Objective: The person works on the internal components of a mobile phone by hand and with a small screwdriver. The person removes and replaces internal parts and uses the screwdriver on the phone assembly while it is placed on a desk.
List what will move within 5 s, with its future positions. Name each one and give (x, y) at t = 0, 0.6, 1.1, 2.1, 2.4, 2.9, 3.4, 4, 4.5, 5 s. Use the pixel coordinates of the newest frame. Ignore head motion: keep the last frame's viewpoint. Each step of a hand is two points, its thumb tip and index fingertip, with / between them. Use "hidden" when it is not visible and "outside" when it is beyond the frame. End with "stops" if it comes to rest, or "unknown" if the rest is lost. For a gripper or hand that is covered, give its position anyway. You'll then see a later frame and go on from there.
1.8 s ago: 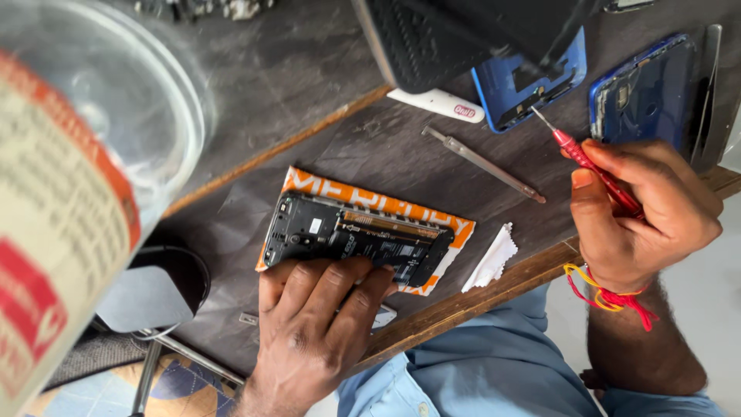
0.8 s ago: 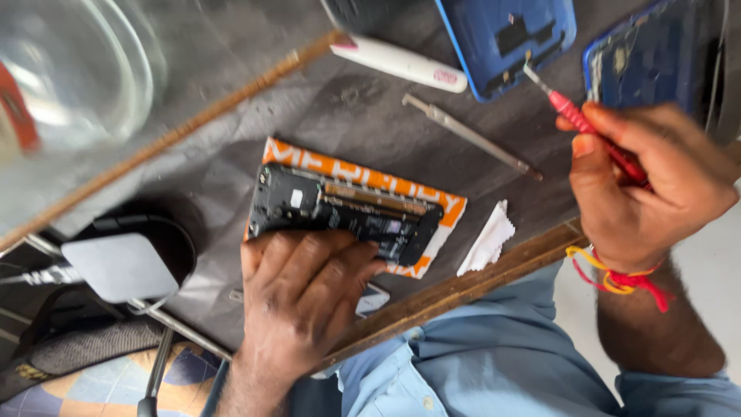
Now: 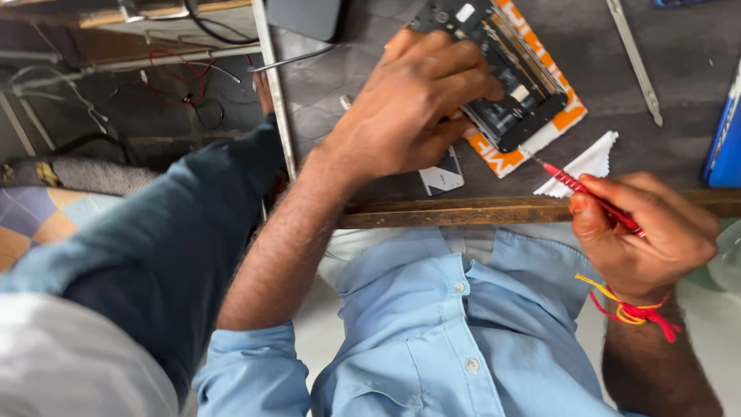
red precision screwdriver: (593, 199) (570, 188) (578, 174) (581, 176) (583, 178) (618, 175) (608, 187) (574, 192) (581, 189) (585, 192)
opened black smartphone: (492, 72) (495, 74) (494, 70) (498, 76) (502, 71) (501, 70) (506, 75) (503, 78) (507, 77) (511, 77)
left hand: (460, 135)/(494, 93) (473, 130)/(492, 98) (474, 118)/(490, 89) (471, 111)/(484, 83) (484, 118)/(487, 90) (492, 136)/(501, 86) (491, 131)/(484, 120) (483, 121)/(469, 117) (493, 122)/(473, 117) (494, 126)/(475, 115)
right hand: (584, 190)/(597, 177) (566, 181)/(575, 168) (579, 169)/(590, 159) (579, 172)/(588, 162) (576, 173)/(586, 157) (619, 179)/(632, 174) (613, 200)/(655, 170) (574, 201)/(627, 193) (583, 199)/(632, 183) (589, 200)/(639, 193)

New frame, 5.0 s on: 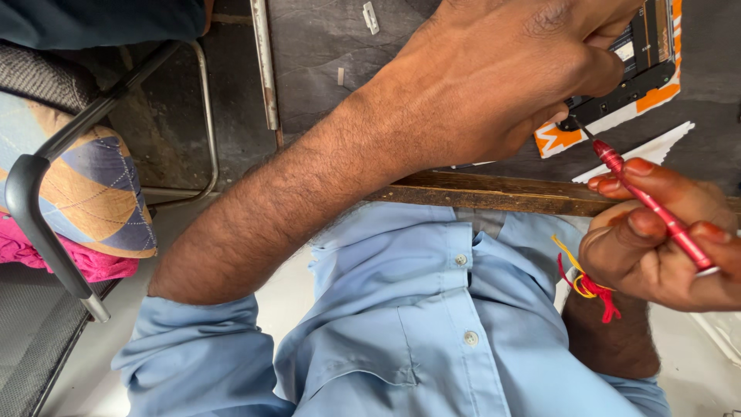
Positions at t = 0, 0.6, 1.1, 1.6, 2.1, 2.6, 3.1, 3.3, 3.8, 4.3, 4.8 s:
red precision screwdriver: (648, 202) (640, 208) (674, 161) (672, 152) (675, 150) (658, 164) (668, 157) (675, 130) (667, 130) (667, 119) (664, 116)
opened black smartphone: (611, 37) (608, 36) (602, 37) (606, 38) (612, 36) (613, 33) (611, 31) (620, 31) (613, 25) (613, 22) (609, 21)
left hand: (580, 103)/(556, 82) (578, 118)/(565, 82) (580, 113)/(572, 84) (577, 109)/(573, 79) (578, 112)/(584, 79) (580, 99)/(580, 76) (580, 80)/(589, 66) (577, 77)/(585, 70) (592, 75)/(598, 58) (591, 92)/(584, 72) (593, 79)/(585, 67)
right hand: (654, 213)/(716, 215) (647, 222)/(707, 219) (725, 192)/(673, 164) (713, 180)/(671, 156) (707, 175)/(672, 152) (697, 183)/(677, 157) (667, 178)/(680, 171) (680, 160)/(699, 150) (650, 152)/(673, 143) (645, 138)/(674, 129) (654, 138)/(676, 134)

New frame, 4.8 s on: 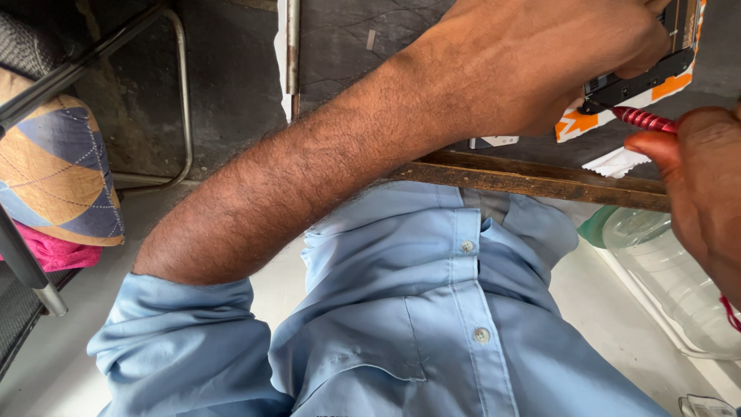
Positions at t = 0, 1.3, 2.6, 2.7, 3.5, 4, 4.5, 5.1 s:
red precision screwdriver: (660, 124) (672, 125) (669, 126) (708, 132) (576, 196) (656, 167) (626, 160) (639, 154)
opened black smartphone: (638, 23) (646, 23) (648, 27) (635, 22) outside (579, 0) outside (564, 3)
left hand: (617, 77)/(611, 66) (615, 59)/(623, 53) (623, 82)/(626, 71) (600, 80)/(621, 71) (584, 122)/(590, 110) (597, 115)/(600, 102) (568, 119)/(582, 113) (595, 111)/(601, 84)
right hand: (650, 143)/(669, 141) (660, 141)/(660, 149) (667, 154)/(665, 164) (671, 160)/(672, 171) (621, 169)/(637, 199) (657, 127)/(670, 94) (635, 98)/(634, 94) (632, 127)/(650, 74)

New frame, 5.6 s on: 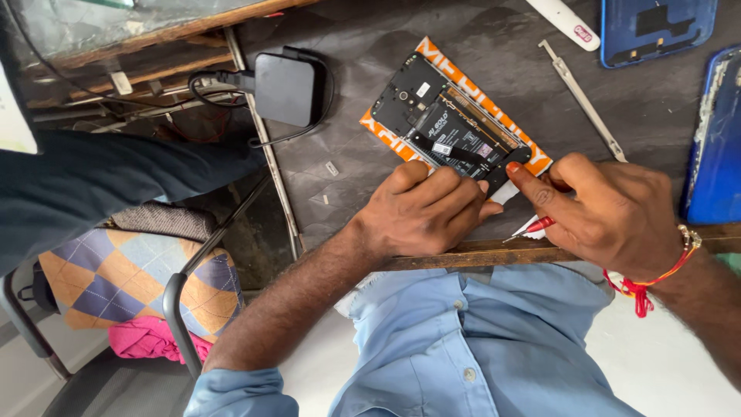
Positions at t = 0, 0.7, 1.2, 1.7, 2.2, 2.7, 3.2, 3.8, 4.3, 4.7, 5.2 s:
red precision screwdriver: (543, 224) (525, 219) (603, 172) (586, 193) (569, 193) (578, 258) (578, 258) (561, 219) (548, 187) (572, 207) (740, 134)
opened black smartphone: (450, 124) (442, 124) (450, 134) (450, 134) (450, 134) (456, 142) (457, 142) (454, 151) (452, 159) (451, 165) (451, 166)
left hand: (492, 206)/(475, 197) (481, 208)/(466, 202) (440, 183)/(388, 200) (338, 174)/(316, 209) (315, 162)/(302, 205) (354, 152)/(345, 103) (345, 129)/(329, 80) (388, 154)/(343, 85) (397, 151)/(372, 94) (406, 151)/(374, 93) (405, 153)/(377, 99)
right hand: (550, 205)/(512, 169) (544, 203)/(504, 158) (585, 184)/(599, 143) (575, 191)/(591, 189) (565, 190)/(582, 184) (440, 223)/(484, 156) (439, 217)/(483, 151) (436, 223)/(476, 154) (542, 190)/(553, 171) (563, 199)/(578, 183) (731, 149)/outside

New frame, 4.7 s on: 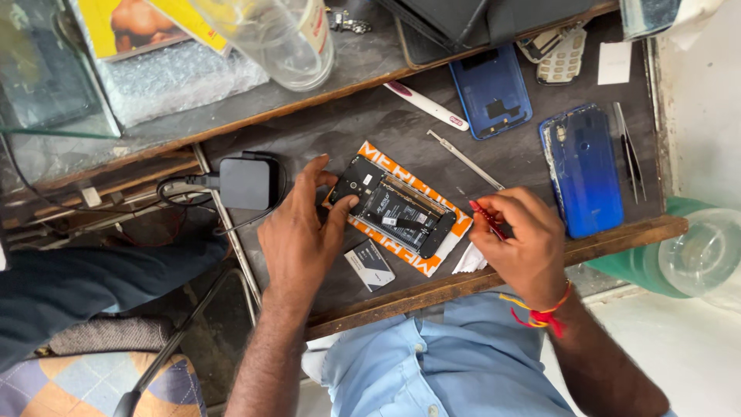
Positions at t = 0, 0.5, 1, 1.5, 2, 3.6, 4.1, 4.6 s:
red precision screwdriver: (486, 218) (570, 149) (569, 162) (574, 162) (574, 162) (559, 171) (562, 172) (563, 164)
left hand: (353, 200)/(321, 159) (353, 202)/(323, 163) (346, 200)/(321, 163) (432, 282)/(430, 247) (435, 285)/(427, 248) (365, 368)/(350, 321) unknown
right hand: (480, 215)/(485, 200) (570, 160)/(586, 162) (568, 166)/(585, 167) (567, 168)/(583, 165) (569, 168)/(584, 164) (557, 180)/(574, 176) (560, 178)/(573, 173) (568, 177)/(573, 167)

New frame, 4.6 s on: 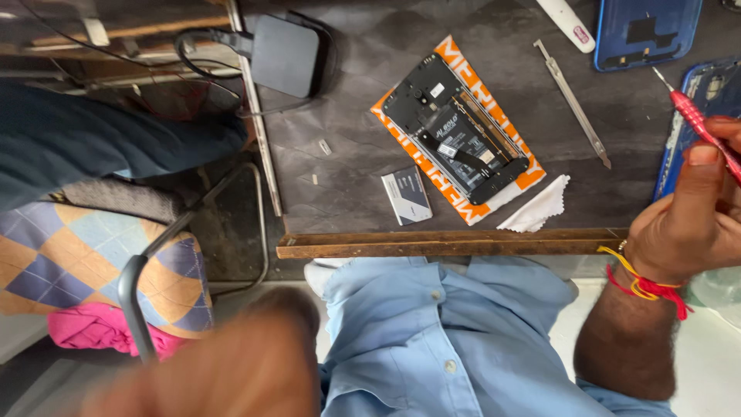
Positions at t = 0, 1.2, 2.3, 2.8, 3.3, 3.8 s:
red precision screwdriver: (704, 131) (738, 130) (725, 132) (704, 115) (685, 107) (739, 116)
opened black smartphone: (456, 129) (456, 129) (468, 123) (524, 150) (512, 149) (481, 133)
left hand: outside (492, 201)/(476, 190) (465, 206)/(549, 144) (490, 208)/(603, 123) (477, 203)/(589, 117) (480, 227)/(566, 164)
right hand: (702, 150)/(714, 138) outside (725, 138)/outside (723, 144)/(693, 122) (714, 150)/(676, 118) outside

